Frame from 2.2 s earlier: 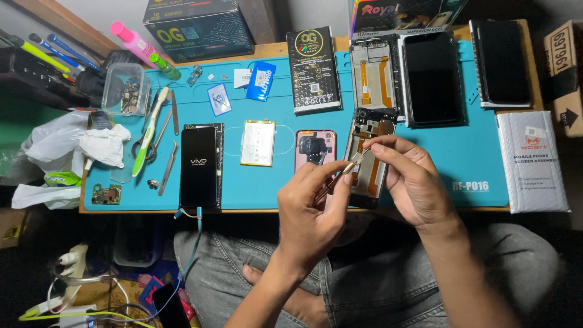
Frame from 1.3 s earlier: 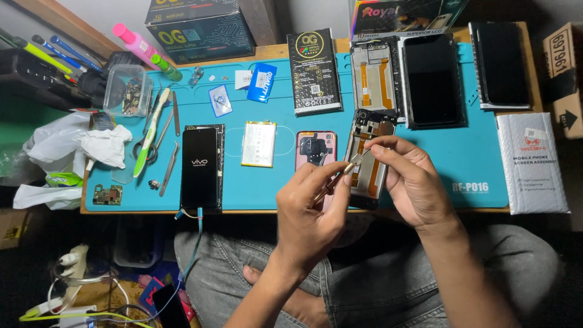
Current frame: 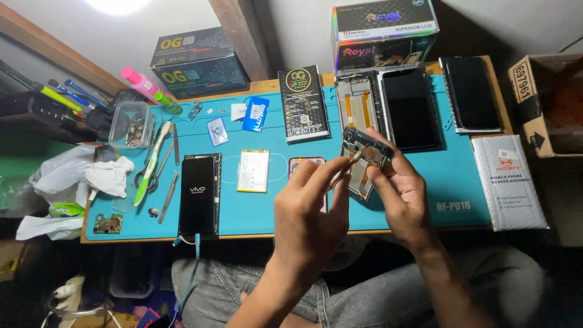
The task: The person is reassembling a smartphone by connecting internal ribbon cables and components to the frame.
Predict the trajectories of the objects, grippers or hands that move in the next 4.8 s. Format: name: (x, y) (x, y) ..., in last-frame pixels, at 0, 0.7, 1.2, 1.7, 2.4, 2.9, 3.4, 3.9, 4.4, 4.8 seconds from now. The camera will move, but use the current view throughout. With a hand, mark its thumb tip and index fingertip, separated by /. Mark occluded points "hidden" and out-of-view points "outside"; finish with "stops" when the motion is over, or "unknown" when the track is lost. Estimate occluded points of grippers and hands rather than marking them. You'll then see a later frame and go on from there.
open phone frame with motherboard and orange ribbon cables: (363, 164) (362, 165) (361, 168) (357, 175) (358, 175) (357, 176) (362, 172) stops
small metal precision screwdriver: (344, 167) (350, 164) (346, 168) (342, 180) (340, 189) (339, 190) (321, 185) (317, 174) (325, 165) (321, 170)
left hand: (346, 179)/(349, 159) (346, 171)/(346, 169) (347, 174)/(346, 163) (345, 182)/(351, 178) (343, 192)/(348, 187) (342, 191)/(346, 187) (325, 182)/(330, 174) (321, 171)/(326, 163) (321, 169)/(324, 166) (322, 173)/(321, 152)
right hand: (369, 173)/(370, 130) (366, 176)/(366, 133) (368, 176)/(367, 131) (353, 174)/(349, 165) (367, 164)/(359, 159) (369, 164)/(360, 162) (364, 169)/(395, 111) (362, 177)/(369, 137) (364, 176)/(368, 141) (360, 177)/(362, 141)

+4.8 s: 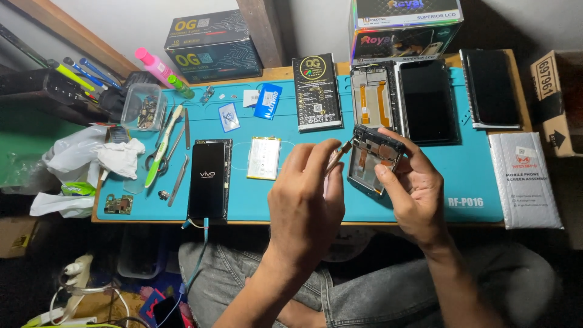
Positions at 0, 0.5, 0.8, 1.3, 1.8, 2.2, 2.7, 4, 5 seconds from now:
open phone frame with motherboard and orange ribbon cables: (374, 162) (372, 164) (368, 167) (363, 180) (366, 181) (363, 182) (359, 180) (356, 187) (354, 188)
small metal precision screwdriver: (336, 159) (339, 152) (299, 157) (273, 158) (272, 160) (273, 160) (321, 155) (306, 164) (306, 158)
left hand: (336, 162)/(337, 140) (337, 155)/(338, 156) (307, 159)/(314, 154) (276, 162)/(280, 152) (274, 164)/(277, 153) (274, 166)/(279, 156) (347, 165)/(333, 148) (299, 163)/(316, 155) (308, 155)/(323, 152)
right hand: (374, 168)/(378, 131) (373, 170)/(377, 131) (375, 160)/(382, 125) (371, 168)/(375, 125) (379, 172)/(379, 131) (374, 162)/(375, 126) (362, 170)/(377, 123) (357, 173)/(362, 131) (355, 174)/(354, 138)

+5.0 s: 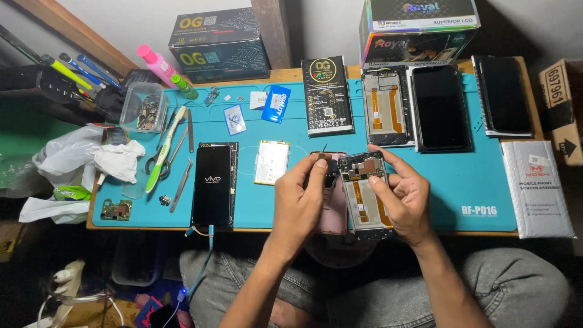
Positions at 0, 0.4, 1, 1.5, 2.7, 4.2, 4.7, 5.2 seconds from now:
open phone frame with motherboard and orange ribbon cables: (368, 195) (376, 190) (375, 189) (375, 188) (374, 189) (374, 182) stops
small metal precision screwdriver: (319, 164) (295, 186) (297, 204) (294, 207) (302, 195) (351, 193) stops
left hand: (322, 161)/(336, 158) (294, 183)/(307, 178) (302, 209)/(303, 196) (299, 211)/(302, 198) (305, 199)/(306, 187) (358, 195)/(363, 183) stops
right hand: (369, 180)/(368, 143) (379, 170)/(382, 132) (379, 170)/(383, 135) (379, 170)/(383, 136) (381, 176)/(381, 139) (379, 170)/(375, 166) stops

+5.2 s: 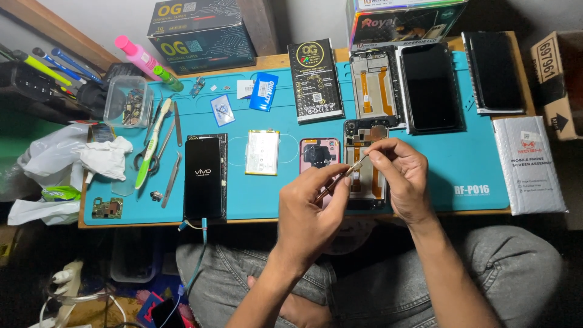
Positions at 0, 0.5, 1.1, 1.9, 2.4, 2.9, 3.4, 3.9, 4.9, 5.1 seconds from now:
open phone frame with motherboard and orange ribbon cables: (366, 168) (366, 167) (384, 159) (398, 159) (394, 160) (393, 162) (388, 168) (381, 175) (369, 191) (374, 180)
small metal precision screwdriver: (341, 179) (341, 178) (325, 156) (340, 152) (347, 142) (349, 140) (345, 146) (316, 143) (308, 135) (286, 135)
left hand: (346, 181)/(351, 168) (348, 181)/(352, 169) (328, 165)/(330, 147) (342, 158)/(345, 145) (343, 149)/(343, 145) (346, 151)/(344, 139) (342, 146)/(337, 151) (314, 150)/(323, 146) (318, 141)/(330, 135) (285, 142)/(294, 133)
right hand: (370, 153)/(366, 152) (370, 156)/(366, 152) (406, 143)/(388, 132) (416, 144)/(402, 116) (407, 143)/(391, 125) (404, 147)/(391, 126) (400, 149)/(384, 131) (396, 146)/(382, 127) (373, 167)/(363, 145) (373, 157)/(369, 132)

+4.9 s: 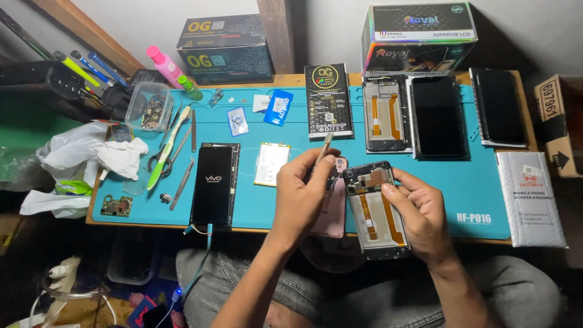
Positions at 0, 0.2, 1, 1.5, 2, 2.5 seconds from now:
open phone frame with motherboard and orange ribbon cables: (376, 210) (381, 201) (387, 191) stops
small metal precision screwdriver: (322, 153) (300, 151) (277, 162) (274, 161) stops
left hand: (331, 159)/(343, 155) (299, 158)/(308, 150) (277, 166)/(275, 154) stops
right hand: (382, 188)/(373, 167) (382, 179)/(379, 155) (385, 174)/(396, 148) (388, 171)/(405, 147) (405, 171)/(404, 139) (403, 173)/(400, 144)

